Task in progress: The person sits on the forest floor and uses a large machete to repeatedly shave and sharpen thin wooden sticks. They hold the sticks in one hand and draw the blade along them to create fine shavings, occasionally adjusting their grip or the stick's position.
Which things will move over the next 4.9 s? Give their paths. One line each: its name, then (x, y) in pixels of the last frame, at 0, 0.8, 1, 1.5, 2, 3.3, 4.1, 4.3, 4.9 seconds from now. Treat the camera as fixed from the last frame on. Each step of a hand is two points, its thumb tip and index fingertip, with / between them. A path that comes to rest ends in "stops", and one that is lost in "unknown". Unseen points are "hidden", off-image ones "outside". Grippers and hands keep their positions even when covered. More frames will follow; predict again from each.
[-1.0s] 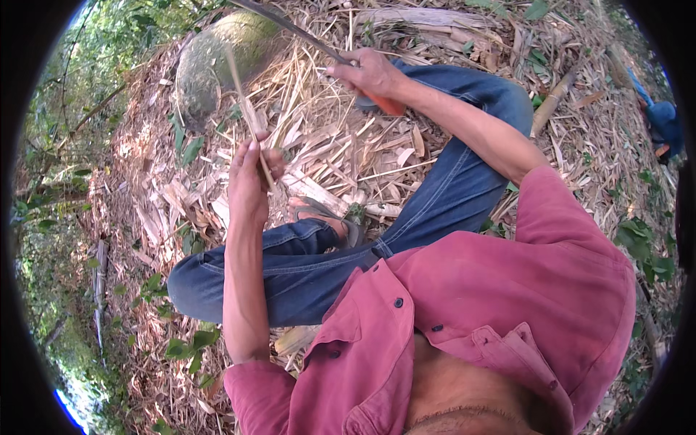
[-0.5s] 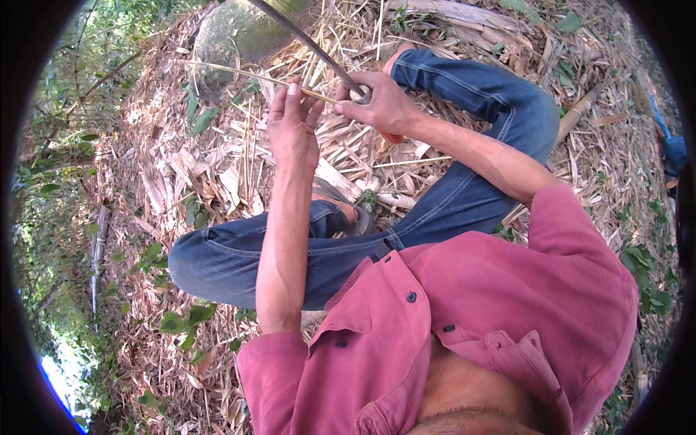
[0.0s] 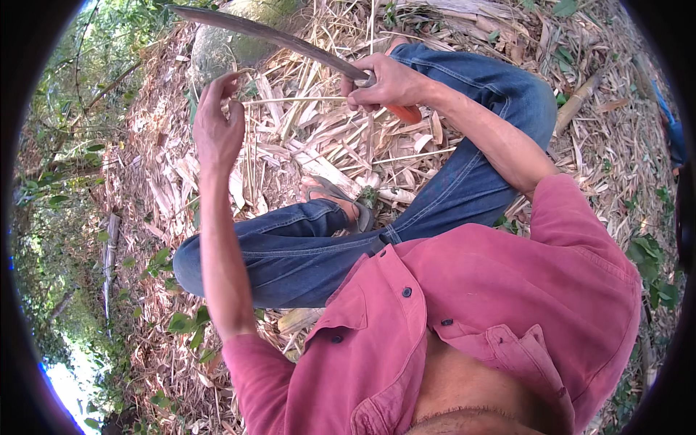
machete with orange handle: (310, 50) (308, 81) (302, 93) (319, 60) (329, 27) (327, 51) (361, 14) (363, 18) (362, 100)
thin wooden stick: (291, 99) (277, 106) (276, 109) (275, 108) (271, 99) (259, 91) (157, 7) (187, 55) hidden
left hand: (242, 99)/(242, 81) (272, 111)/(278, 118) (276, 109)/(279, 116) (271, 113)/(278, 119) (264, 111)/(273, 115) (264, 97)/(269, 103) (159, 32)/(168, 24) (188, 57)/(196, 56) (315, 125)/(321, 130)
right hand: (349, 101)/(348, 96) (353, 93)/(360, 84) (348, 104)/(356, 91) (359, 79)/(367, 70) (369, 61)/(376, 58) (348, 88)/(358, 96) (367, 53)/(371, 69) (364, 47)/(368, 65) (372, 114)/(384, 118)

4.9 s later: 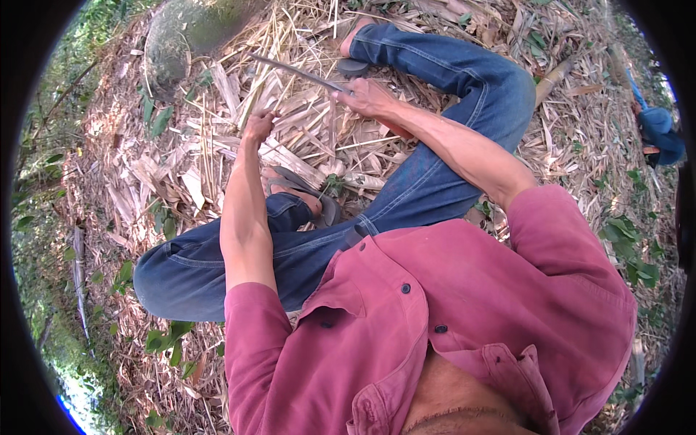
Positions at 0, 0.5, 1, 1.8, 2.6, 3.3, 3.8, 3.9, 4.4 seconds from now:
machete with orange handle: (324, 84) (324, 96) (330, 104) (334, 113) (342, 122) stops
thin flexible bamboo strip: hidden hidden (300, 112) (202, 81) (262, 94) (297, 91) (288, 75) (276, 70) (286, 74)
left hand: (274, 111)/(280, 116) (284, 114)/(288, 122) (285, 116)/(287, 125) (183, 100)/(179, 100) (245, 102)/(245, 106) (282, 107)/(280, 121) (263, 93)/(272, 108) (231, 78)/(250, 89) (290, 82)/(305, 79)
right hand: (335, 98)/(348, 101) (339, 108)/(350, 112) (343, 113)/(364, 117) (350, 125)/(355, 117) (283, 89)/(286, 83) (318, 82)/(317, 91) (316, 81)/(318, 88) (313, 56)/(310, 70) (282, 56)/(281, 58)

